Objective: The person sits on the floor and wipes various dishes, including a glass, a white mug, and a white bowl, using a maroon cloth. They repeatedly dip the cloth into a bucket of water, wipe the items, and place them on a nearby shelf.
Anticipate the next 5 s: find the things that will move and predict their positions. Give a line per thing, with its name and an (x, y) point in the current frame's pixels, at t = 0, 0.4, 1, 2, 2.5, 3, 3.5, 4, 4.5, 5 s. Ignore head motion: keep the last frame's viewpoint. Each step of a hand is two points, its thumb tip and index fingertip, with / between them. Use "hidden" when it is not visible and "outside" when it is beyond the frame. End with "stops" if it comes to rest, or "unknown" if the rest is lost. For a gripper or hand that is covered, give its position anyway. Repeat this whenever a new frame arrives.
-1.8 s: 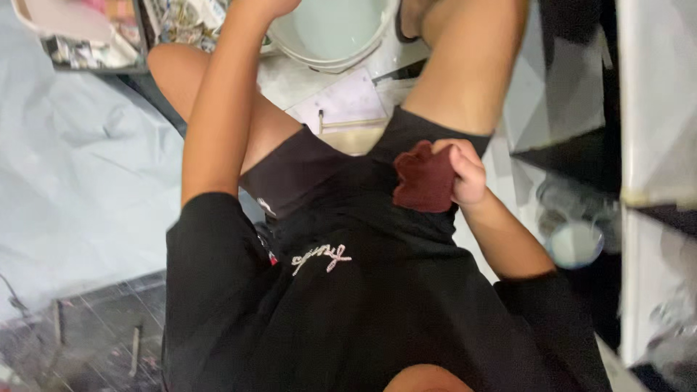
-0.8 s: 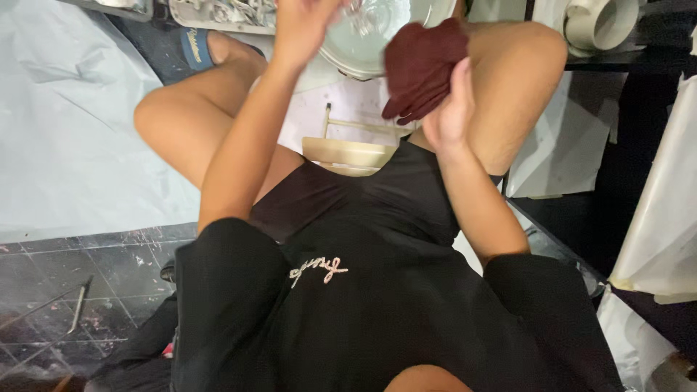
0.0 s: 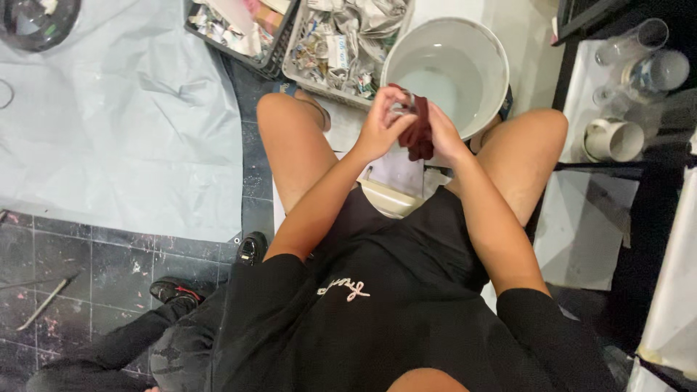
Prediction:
maroon cloth: (418, 125) (426, 122) (423, 110) (422, 110) (444, 133) (450, 111) (418, 115) (433, 117) (442, 113) (443, 124)
small clear glass: (401, 109) (403, 114) (402, 119) (401, 115) (417, 117) (424, 102) (417, 106) (409, 110) (432, 121) (429, 117)
left hand: (412, 119)/(402, 100) (415, 123)/(404, 103) (407, 113)/(386, 123) (401, 104)/(399, 121) (419, 124)/(429, 105) (427, 113)/(436, 88) (402, 106)/(402, 115) (424, 113)/(415, 94) (437, 132)/(435, 108) (435, 126)/(431, 102)
right hand: (428, 104)/(412, 106) (443, 97)/(430, 98) (438, 96)/(436, 95) (442, 101)/(440, 95) (456, 101)/(455, 105) (461, 105)/(471, 89) (421, 125)/(426, 109) (455, 104)/(458, 84) (454, 94)/(441, 97) (446, 96)/(435, 106)

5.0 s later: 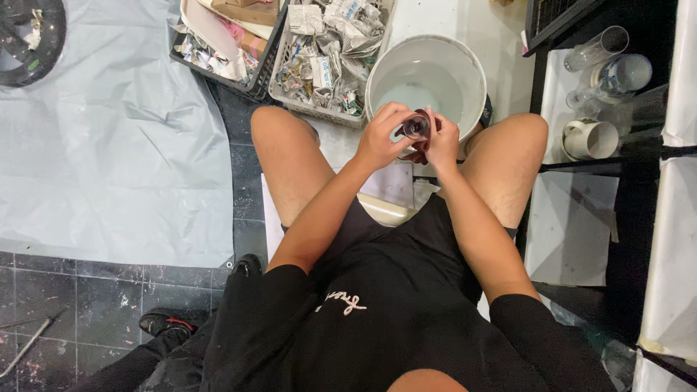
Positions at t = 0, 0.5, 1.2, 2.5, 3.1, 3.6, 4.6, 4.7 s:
maroon cloth: (427, 136) (435, 126) (431, 133) (422, 139) (424, 140) (455, 121) (399, 143) (403, 142)
small clear glass: (414, 128) (370, 109) (397, 124) (399, 141) (406, 132) (386, 145) hidden hidden
left hand: (420, 137)/(415, 115) (371, 96)/(376, 96) (407, 132)/(401, 114) (396, 134)/(396, 147) (409, 143)/(411, 122) (388, 146)/(393, 141) (385, 137)/(383, 136) (387, 136)/(386, 134)
right hand: (428, 110)/(418, 120) (462, 112)/(450, 99) (427, 118)/(435, 104) (414, 139)/(414, 126) (422, 127)/(419, 116) (461, 136)/(463, 105) (408, 132)/(409, 123) (412, 133)/(417, 126)

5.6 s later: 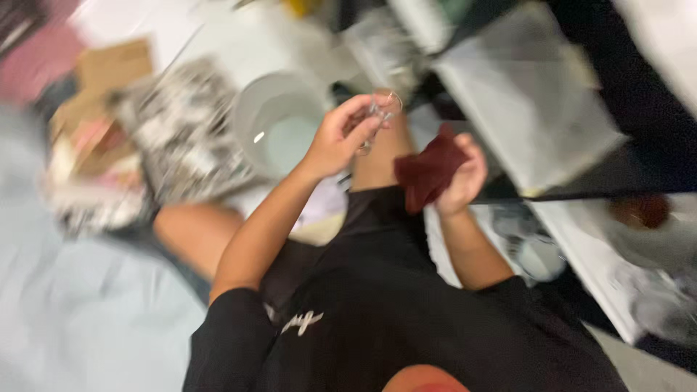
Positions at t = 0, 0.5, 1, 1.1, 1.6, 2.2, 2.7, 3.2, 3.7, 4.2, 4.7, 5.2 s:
maroon cloth: (430, 170) (457, 204) (462, 212) (466, 218) (459, 253) (474, 256) (443, 246) (361, 160) (321, 97) (291, 117) (296, 142) (286, 155)
small brown ceramic cup: (640, 209) (640, 209) (640, 209) (640, 209) (640, 209) (597, 155) (453, 123) (282, 141) (266, 144) (236, 171) (264, 160) (253, 162)
left hand: (378, 120)/(388, 103) (519, 61)/(517, 39) (494, 79)/(490, 59) (499, 73)/(493, 51) (564, 224)/(585, 220) (571, 174)/(581, 175) (430, 161)/(444, 158) (266, 127)/(274, 131) (249, 136)/(262, 134) (217, 175)/(235, 150) (234, 153)/(267, 142) (225, 163)/(253, 145)
right hand: (471, 167)/(451, 153) (495, 213)/(472, 199) (500, 214)/(469, 209) (500, 215)/(468, 211) (484, 240)/(455, 229) (509, 252)/(478, 250) (461, 226)/(444, 235) (363, 126)/(365, 150) (327, 65)/(302, 93) (302, 82)/(282, 93) (295, 136)/(287, 114) (291, 139)/(286, 133)

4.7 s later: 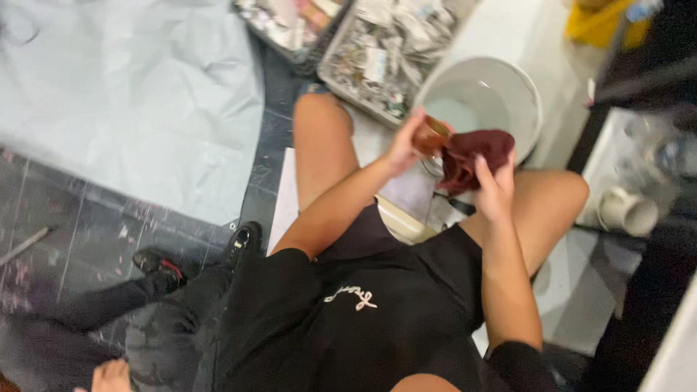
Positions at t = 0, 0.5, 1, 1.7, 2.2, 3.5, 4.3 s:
maroon cloth: (472, 158) (445, 148) (434, 139) (490, 156) (409, 128) (462, 135) (470, 140)
small brown ceramic cup: (430, 136) (419, 129) (400, 114) (419, 120) hidden (440, 140) (445, 136)
left hand: (418, 105)/(447, 125) (401, 102)/(437, 115) (377, 91)/(412, 94) (397, 101)/(431, 110) (419, 127)/(433, 112) (435, 118)/(439, 139) (443, 151)/(454, 122)
right hand: (477, 155)/(494, 131) (465, 145)/(465, 133) (472, 150)/(466, 148) (567, 144)/(547, 143) (416, 156)/(426, 111) (455, 154)/(458, 141) (472, 146)/(470, 137)

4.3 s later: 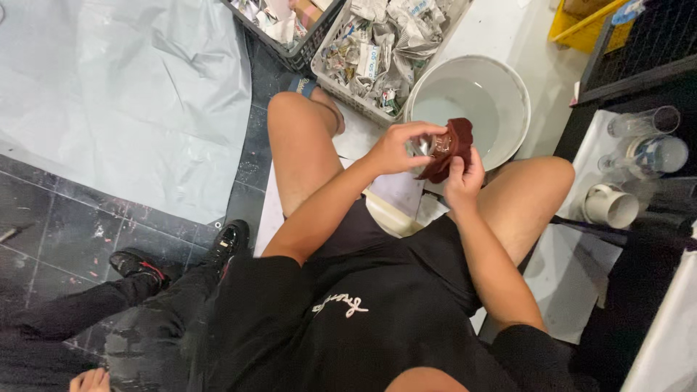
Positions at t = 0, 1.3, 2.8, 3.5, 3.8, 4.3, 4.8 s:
maroon cloth: (453, 147) (446, 162) (430, 162) (427, 174) (421, 174) (423, 171) (427, 162)
small brown ceramic cup: (431, 146) (436, 151) (408, 163) (413, 166) (412, 168) (410, 171) hidden
left hand: (427, 158)/(438, 129) (437, 159)/(443, 143) (414, 142)/(416, 162) (419, 171)/(425, 152) (410, 156)/(412, 166) (420, 172)/(423, 153) (411, 150)/(413, 165)
right hand: (455, 153)/(453, 144) (462, 163)/(453, 149) (426, 178)/(431, 165) (429, 177)/(432, 165) (418, 183)/(422, 175) (427, 182)/(428, 167) (425, 182)/(430, 167)

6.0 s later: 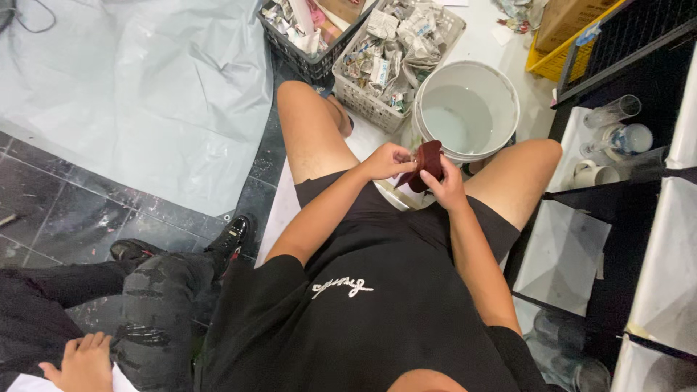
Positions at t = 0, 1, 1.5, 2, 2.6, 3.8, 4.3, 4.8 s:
maroon cloth: (427, 164) (428, 160) (419, 148) (423, 148) (433, 153) (423, 156) stops
small brown ceramic cup: (409, 161) (414, 157) (402, 151) (409, 149) (422, 150) hidden (410, 161) (418, 154)
left hand: (414, 164)/(415, 164) (420, 166)/(420, 148) (408, 134)/(414, 155) (411, 145)/(413, 159) (422, 144)/(422, 146) (406, 138)/(416, 161) (412, 142)/(413, 163) (420, 162)/(418, 145)
right hand: (422, 172)/(425, 156) (427, 164)/(428, 149) (412, 166)/(417, 153) (422, 160)/(422, 152) (435, 156)/(437, 143) (426, 168)/(425, 154) (426, 165)/(426, 152) (436, 159)/(434, 148)

